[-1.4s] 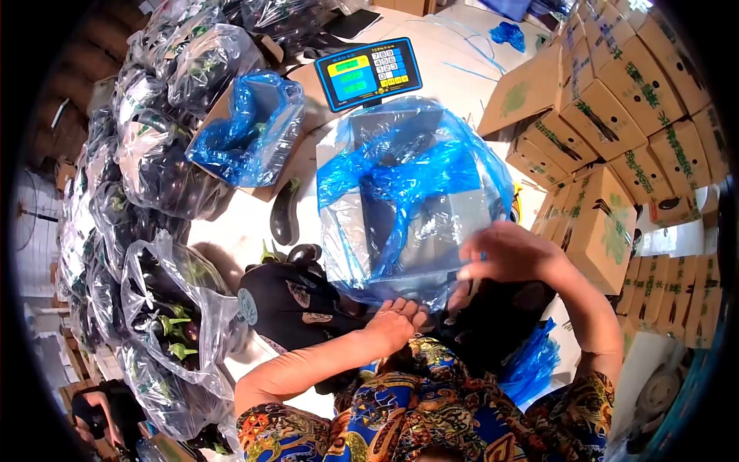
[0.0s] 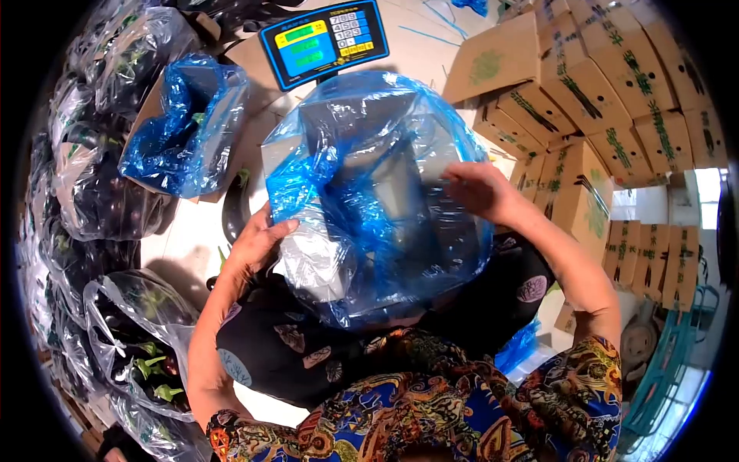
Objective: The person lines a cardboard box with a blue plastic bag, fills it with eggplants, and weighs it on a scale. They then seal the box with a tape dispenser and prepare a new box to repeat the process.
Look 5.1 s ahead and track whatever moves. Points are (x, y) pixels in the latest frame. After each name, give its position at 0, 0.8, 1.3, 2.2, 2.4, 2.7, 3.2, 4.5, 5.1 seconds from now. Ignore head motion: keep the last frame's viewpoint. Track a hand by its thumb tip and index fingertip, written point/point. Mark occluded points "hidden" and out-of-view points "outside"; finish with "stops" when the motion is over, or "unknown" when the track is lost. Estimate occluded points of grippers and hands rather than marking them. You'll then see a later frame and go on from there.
blue plastic liner bag: (375, 199) (374, 214) (385, 209) (388, 212) (390, 206) (403, 184) (390, 174) (390, 195) (390, 195)
open cardboard box: (375, 208) (374, 215) (384, 215) (388, 218) (389, 199) stops
large scarred eggplant: (228, 284) (228, 284) (228, 284) (228, 284) (228, 284) (228, 284) (234, 292) (251, 251) (306, 233)
left hand: (298, 223)/(291, 197) (306, 247)/(306, 212) (295, 214)/(310, 199) (273, 153)/(273, 171) (262, 151)/(275, 155) (285, 261)/(290, 269) (265, 299)/(235, 301) (181, 234)/(248, 231) (267, 255)/(247, 199)
right hand: (447, 206)/(447, 190) (457, 255)/(460, 249) (373, 219)/(372, 190) (399, 275)/(402, 274) (388, 265)/(390, 260) (379, 223)/(373, 210) (378, 231)/(370, 224) (325, 234)/(278, 193) (365, 243)/(333, 248)

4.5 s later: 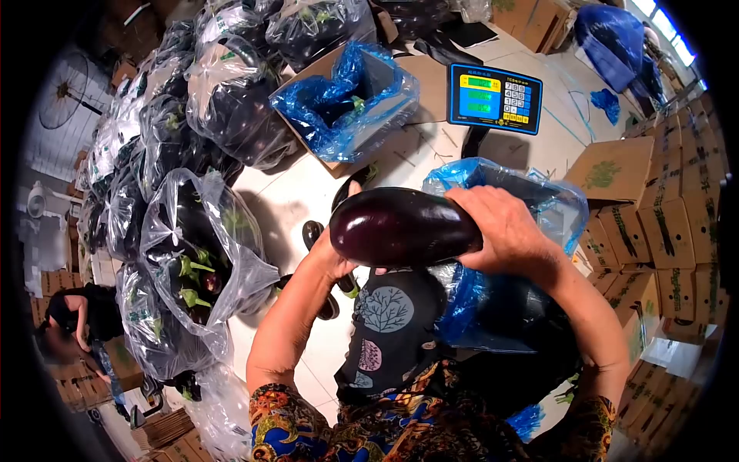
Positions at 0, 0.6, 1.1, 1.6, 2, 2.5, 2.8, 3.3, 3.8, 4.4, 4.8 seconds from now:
large scarred eggplant: (406, 228) (458, 237) (500, 256) hidden hidden hidden hidden (471, 236) stops
long eggplant with a pale streak: (348, 192) (348, 192) (348, 192) (348, 192) (350, 194) (355, 207) (386, 207) (496, 223) (498, 238) (491, 238) (487, 244)
left hand: (340, 182)/(399, 213) (418, 238)/(412, 190) (400, 197)/(394, 186) (409, 240)/(409, 237) (359, 213)/(331, 197) (319, 218)/(353, 229) (334, 210)/(365, 222) (473, 199)/(472, 174) (397, 220)/(399, 213) (392, 243)/(396, 239) (407, 238)/(412, 234)
right hand: (463, 247)/(452, 199) (495, 264)/(458, 261) (507, 264)/(499, 268) (465, 247)/(460, 248) (462, 254)/(461, 254) (473, 271)/(477, 267) (467, 229)/(457, 202) (504, 258)/(508, 235) (492, 246)/(509, 243) (472, 277)/(485, 258) (459, 268)/(456, 269)

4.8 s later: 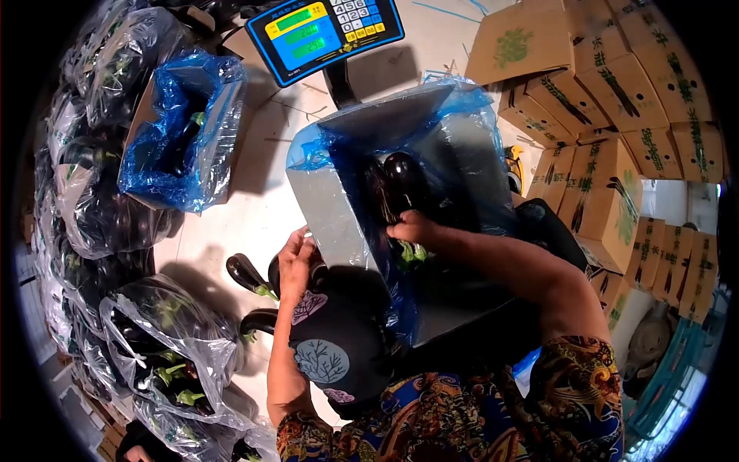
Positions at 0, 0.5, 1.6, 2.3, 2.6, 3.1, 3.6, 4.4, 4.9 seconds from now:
long eggplant with a pale streak: (405, 191) (404, 191) (412, 178) (416, 175) (408, 174) (407, 175) (400, 182) stops
open clear bag of eggplants: (171, 352) (171, 352) (171, 352) (171, 352) (171, 352) (170, 362) (202, 378) (196, 376) (196, 376)
short curved eggplant: hidden hidden hidden hidden hidden hidden (166, 326) (158, 307) (282, 284)
left hand: (309, 241)/(314, 230) (319, 233)/(326, 223) (286, 297)/(271, 287) (279, 297)/(260, 294) (207, 358)/(176, 363) (239, 369)/(235, 367) (269, 382)/(257, 367) (162, 317)/(151, 329) (291, 322)/(261, 302)
right hand: (387, 234)/(385, 234) (391, 235)/(396, 222) (398, 237)/(394, 208) (401, 219)/(399, 211) (403, 218)/(402, 212) (409, 223)/(407, 207) (399, 230)/(401, 205) (402, 234)/(403, 214) (404, 233)/(403, 215)

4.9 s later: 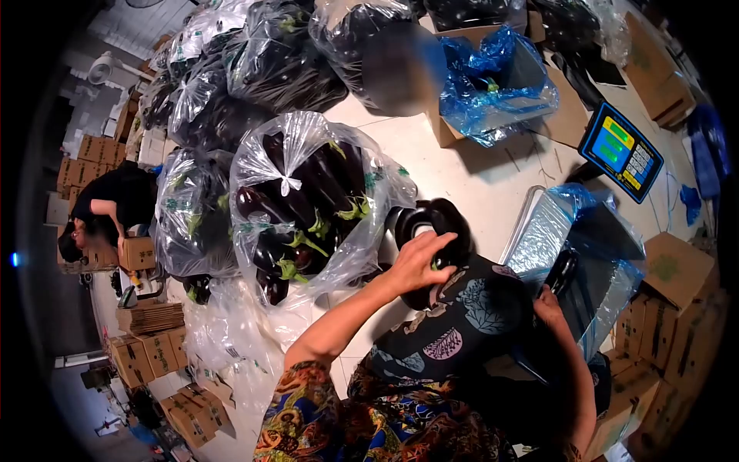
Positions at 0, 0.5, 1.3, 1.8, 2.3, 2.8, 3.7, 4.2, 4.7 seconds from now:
plump purple eggplant: (263, 206) (263, 206) (253, 205) (254, 214) (251, 218) (578, 294) (575, 318) (571, 328) (582, 333)
left hand: (447, 269)/(451, 236) (357, 259)/(352, 242) (271, 205)/(235, 207) (273, 216)/(246, 211) (261, 226)/(217, 199) (533, 333)/(454, 173) (572, 332)/(562, 288) (563, 312)/(546, 295) (578, 341)/(586, 316)
right hand: (529, 301)/(538, 291) (535, 302)/(537, 292) (531, 297)/(539, 287) (532, 295)/(544, 285) (547, 296)/(556, 280) (614, 307)/(562, 290) (600, 308)/(601, 301) (602, 313)/(600, 303) (596, 316)/(599, 309)

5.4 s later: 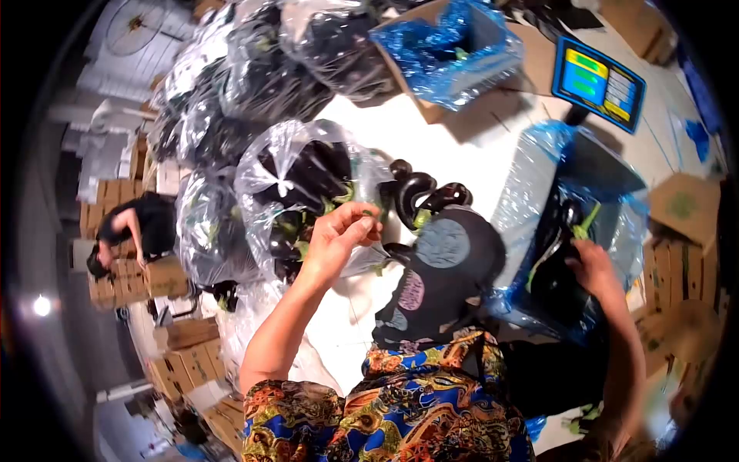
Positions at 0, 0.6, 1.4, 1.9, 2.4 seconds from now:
plump purple eggplant: (568, 271) (570, 266) (574, 274) (602, 270) (602, 270)
glossy dark eggplant: (298, 196) (274, 196) (366, 202) (588, 297) (577, 251)
left hand: (366, 219)/(372, 212) (288, 187)/(262, 196) (331, 266)/(362, 189) (549, 256)/(617, 239) (510, 174)/(512, 161)
right hand: (570, 262)/(574, 242) (565, 265)/(565, 247) (562, 251)/(560, 228) (592, 316)/(577, 273) (571, 252)/(566, 256)

